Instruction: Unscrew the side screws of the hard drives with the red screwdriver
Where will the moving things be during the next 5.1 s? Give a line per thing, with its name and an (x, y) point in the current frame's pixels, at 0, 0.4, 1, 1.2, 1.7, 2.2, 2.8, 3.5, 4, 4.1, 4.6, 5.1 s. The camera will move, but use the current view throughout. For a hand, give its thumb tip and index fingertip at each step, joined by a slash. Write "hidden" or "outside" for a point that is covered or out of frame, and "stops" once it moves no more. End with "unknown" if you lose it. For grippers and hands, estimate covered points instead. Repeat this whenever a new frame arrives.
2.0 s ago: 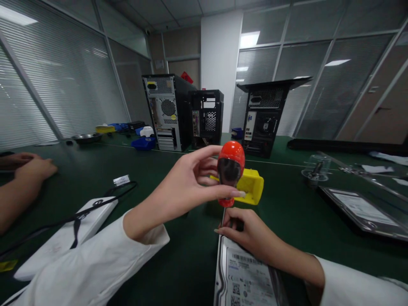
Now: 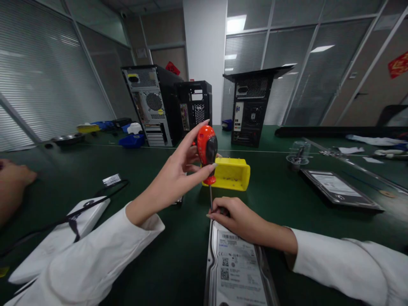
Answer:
red and black screwdriver: (207, 157) (207, 160) (197, 162) (196, 160) (200, 159) (216, 162) (215, 157) (203, 159) (201, 158) stops
left hand: (216, 169)/(207, 124) (217, 170)/(213, 137) (218, 169)/(215, 144) (215, 167)/(211, 148) (213, 172)/(207, 148) (223, 188)/(221, 151) (231, 189)/(227, 160) (215, 171)/(215, 158) (216, 178)/(209, 143) (215, 179)/(209, 142) (214, 174)/(210, 144) (211, 171)/(197, 140)
right hand: (209, 217)/(213, 219) (209, 218)/(213, 219) (208, 217)/(210, 218) (208, 214)/(208, 215) (207, 215)/(211, 217) (206, 217)/(210, 216) (206, 214)/(206, 217) (199, 217)/(205, 218) (203, 213)/(200, 212) (203, 213)/(200, 213) stops

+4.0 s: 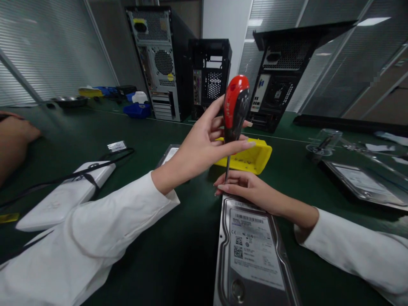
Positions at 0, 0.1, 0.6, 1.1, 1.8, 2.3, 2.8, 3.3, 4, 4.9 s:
red and black screwdriver: (235, 118) (235, 118) (231, 118) (232, 116) (241, 116) (237, 114) (251, 117) (237, 114) (260, 119) (227, 116)
left hand: (252, 146)/(249, 99) (251, 147)/(249, 98) (251, 141)/(249, 101) (246, 138)/(231, 94) (254, 141)/(263, 116) (256, 134)/(252, 122) (251, 135)/(261, 117) (253, 137)/(252, 116) (258, 155)/(268, 128) (237, 145)/(248, 127)
right hand: (220, 189)/(215, 187) (220, 188)/(216, 189) (221, 189)/(216, 191) (220, 188)/(216, 191) (220, 189)/(216, 192) (218, 190)/(220, 191) (219, 188)/(222, 187) (218, 189)/(223, 187) (217, 191)/(222, 187) (216, 191)/(225, 189)

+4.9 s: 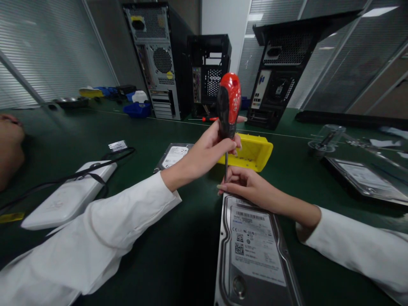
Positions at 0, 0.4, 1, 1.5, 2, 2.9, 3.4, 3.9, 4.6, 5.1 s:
red and black screwdriver: (228, 114) (229, 113) (242, 112) (241, 112) (229, 113) (233, 115) (237, 116) (244, 116) (230, 116) (236, 114)
left hand: (239, 142)/(249, 124) (247, 140)/(250, 130) (251, 146)/(243, 121) (249, 140)/(256, 131) (249, 139)/(249, 123) (245, 138)/(255, 111) (258, 135)/(262, 113) (254, 133)/(250, 113) (249, 131)/(252, 116) (254, 138)/(247, 113)

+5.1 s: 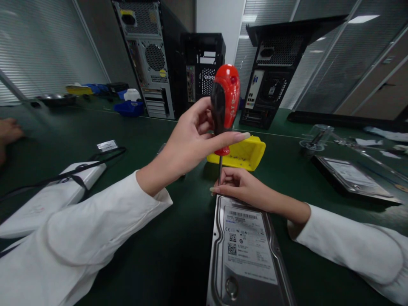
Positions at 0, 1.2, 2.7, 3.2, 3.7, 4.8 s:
red and black screwdriver: (224, 112) (225, 112) hidden hidden (191, 219) (191, 219)
left hand: (243, 138)/(237, 111) (237, 128)/(220, 77) unknown
right hand: (212, 191)/(220, 189) (210, 192)/(219, 190) (224, 184)/(220, 185) (225, 185)/(221, 188) (223, 183)/(220, 187) (236, 160)/(230, 162)

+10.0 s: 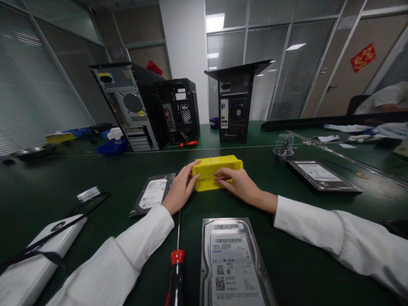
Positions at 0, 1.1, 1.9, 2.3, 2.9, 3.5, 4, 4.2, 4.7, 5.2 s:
red and black screwdriver: (177, 264) (177, 264) (177, 264) (177, 264) (177, 264) (177, 264) (169, 263) (170, 258) (265, 192) (232, 153)
left hand: (198, 176)/(200, 162) (206, 279)/(209, 221) (201, 283)/(209, 236) (201, 282)/(208, 235) (201, 285)/(208, 236) (164, 235)/(197, 233) (169, 226)/(176, 238) (159, 219)/(174, 222) (236, 216)/(245, 214) (244, 194)/(247, 186)
right hand: (219, 183)/(214, 177) (223, 223)/(225, 215) (229, 225)/(229, 221) (235, 230)/(228, 226) (240, 233)/(226, 222) (242, 236)/(227, 222) (242, 228)/(228, 218) (244, 223)/(231, 215) (246, 220)/(237, 207) (247, 210)/(237, 198)

